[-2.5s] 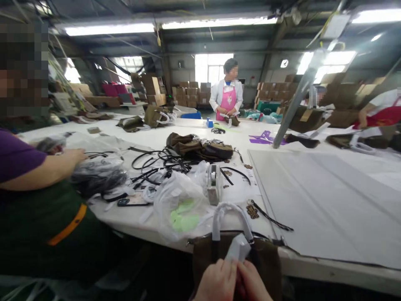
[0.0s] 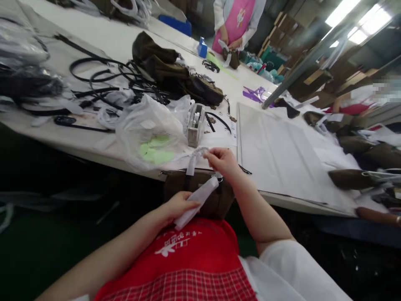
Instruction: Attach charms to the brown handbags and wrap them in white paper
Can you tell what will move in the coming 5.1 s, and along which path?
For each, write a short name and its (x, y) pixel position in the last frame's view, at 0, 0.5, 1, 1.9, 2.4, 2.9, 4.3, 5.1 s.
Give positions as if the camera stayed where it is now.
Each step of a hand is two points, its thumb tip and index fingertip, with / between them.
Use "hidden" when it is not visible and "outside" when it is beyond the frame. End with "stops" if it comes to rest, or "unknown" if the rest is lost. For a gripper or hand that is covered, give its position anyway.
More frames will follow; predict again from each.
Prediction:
white paper wrap: (197, 202) (198, 203) (197, 204) (194, 196) (191, 196) (192, 201) (194, 199) (192, 198)
left hand: (203, 204)/(200, 205) (204, 205)/(201, 205) (205, 204)/(202, 205) (178, 205)/(186, 195) (180, 210)/(182, 202) (187, 216)/(179, 216) (181, 207)/(183, 203) (175, 209)/(177, 207)
right hand: (204, 154)/(203, 159) (202, 197)/(207, 204) (202, 198)/(206, 208) (189, 202)/(187, 210) (204, 141)/(203, 147) (190, 124)/(190, 128) (184, 219)/(185, 223) (196, 218)/(195, 218)

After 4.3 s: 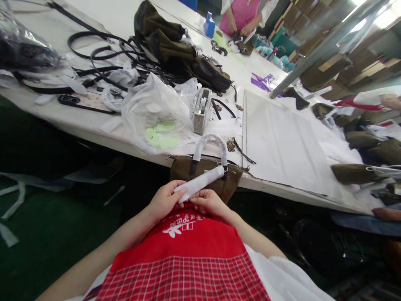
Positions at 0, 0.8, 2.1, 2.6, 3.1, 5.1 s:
brown handbag with white-wrapped handles: (206, 177) (199, 180) (231, 175) (332, 128) stops
white paper wrap: (199, 183) (197, 183) (246, 166) hidden hidden hidden
left hand: (187, 190)/(188, 186) (181, 192)/(183, 191) (190, 141)/(189, 143) unknown
right hand: (190, 200)/(191, 205) (200, 201)/(200, 201) (293, 171)/(286, 170) (307, 124)/(304, 129) (239, 127)/(237, 130) (251, 179)/(246, 167)

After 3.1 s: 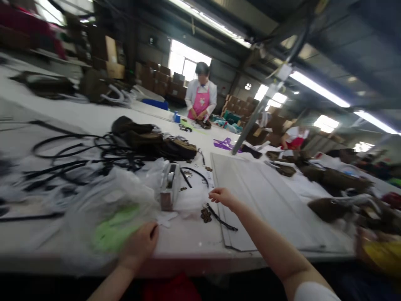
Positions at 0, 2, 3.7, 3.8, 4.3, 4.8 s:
brown handbag with white-wrapped handles: hidden (194, 238) outside outside outside outside
right hand: (208, 194)/(208, 197) (227, 274)/(220, 253) outside outside outside (197, 297)/(186, 288)

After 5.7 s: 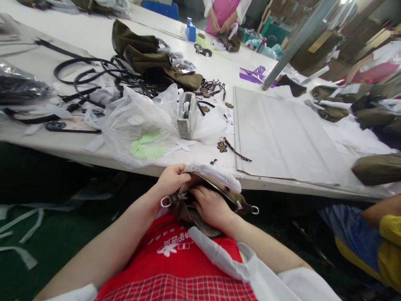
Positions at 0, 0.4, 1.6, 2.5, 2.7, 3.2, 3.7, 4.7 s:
brown handbag with white-wrapped handles: (204, 205) (207, 204) (198, 187) (193, 186) (194, 190) (199, 202) (206, 207) (206, 208)
small light green tag: hidden hidden hidden (141, 138) (129, 126) hidden hidden hidden
left hand: (195, 179)/(195, 176) (191, 179)/(194, 176) (194, 177)/(194, 173) (191, 175)/(190, 173) (187, 175)/(187, 174) (193, 182)/(195, 176) (201, 187)/(202, 182) (196, 190)/(199, 182)
right hand: (195, 201)/(189, 194) (196, 196)/(190, 190) (147, 139)/(152, 140) (144, 135)/(150, 138) (135, 132)/(140, 135) (194, 191)/(192, 195) (208, 193)/(205, 198) (183, 215)/(181, 223)

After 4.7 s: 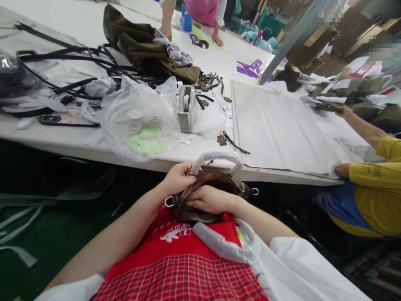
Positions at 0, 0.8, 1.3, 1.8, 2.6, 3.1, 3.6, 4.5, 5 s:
brown handbag with white-wrapped handles: (210, 196) (215, 191) (218, 196) (209, 195) (218, 190) (218, 194) (216, 192) (218, 190) (201, 193)
left hand: (200, 179)/(202, 173) (199, 185)/(201, 188) (202, 184)/(206, 188) (203, 167)/(201, 174) (199, 169)/(200, 175) (198, 171)/(197, 177) (200, 170)/(198, 175) (197, 168)/(196, 172) (191, 170)/(193, 178)
right hand: (188, 204)/(187, 211) (204, 185)/(204, 196) (212, 165)/(206, 161) (213, 161)/(212, 163) unknown

